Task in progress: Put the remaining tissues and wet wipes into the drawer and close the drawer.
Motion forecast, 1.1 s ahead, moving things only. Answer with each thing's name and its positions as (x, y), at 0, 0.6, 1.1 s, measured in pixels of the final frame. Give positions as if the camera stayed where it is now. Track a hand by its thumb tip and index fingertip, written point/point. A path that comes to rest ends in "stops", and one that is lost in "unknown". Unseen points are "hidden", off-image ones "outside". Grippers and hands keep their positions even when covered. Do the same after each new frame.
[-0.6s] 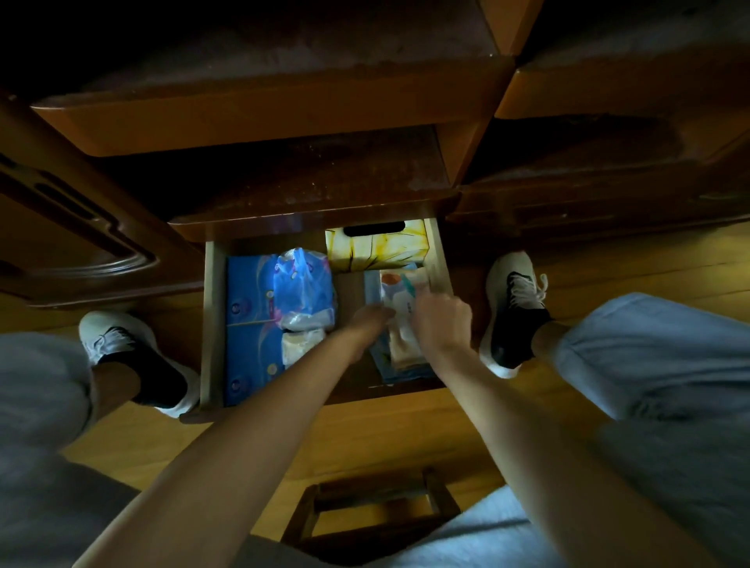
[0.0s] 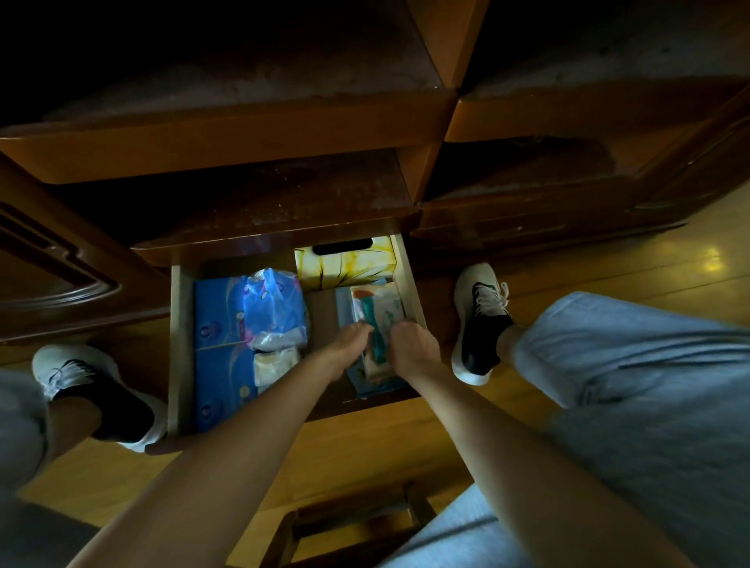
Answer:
left hand: (368, 327)/(378, 338) (280, 447)/(272, 396) (265, 410)/(269, 396)
right hand: (387, 345)/(393, 339) (329, 422)/(353, 395) (362, 392)/(355, 372)

